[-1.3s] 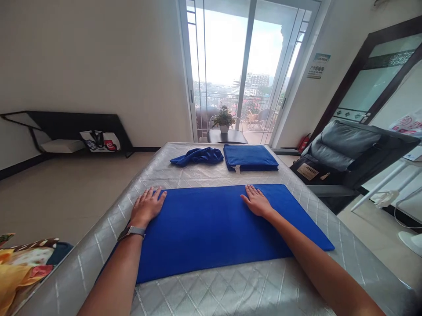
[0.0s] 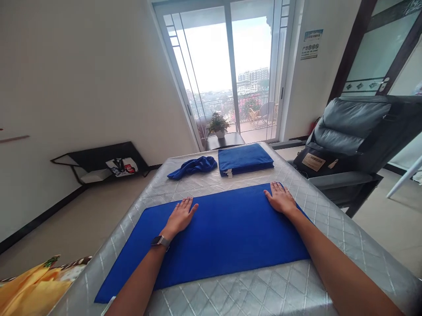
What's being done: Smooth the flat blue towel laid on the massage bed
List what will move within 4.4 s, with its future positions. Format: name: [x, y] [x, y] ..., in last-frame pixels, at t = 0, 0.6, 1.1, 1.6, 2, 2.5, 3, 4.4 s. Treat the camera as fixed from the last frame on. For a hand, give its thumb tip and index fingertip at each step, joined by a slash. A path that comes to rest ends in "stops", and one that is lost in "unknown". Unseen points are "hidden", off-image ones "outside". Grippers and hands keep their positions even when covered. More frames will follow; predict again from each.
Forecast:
left hand: [196, 207]/[192, 198] [156, 212]/[152, 206] [195, 207]/[193, 197] [198, 217]/[193, 205] [147, 228]/[139, 221] [217, 235]/[213, 217] [130, 256]/[124, 244] unknown

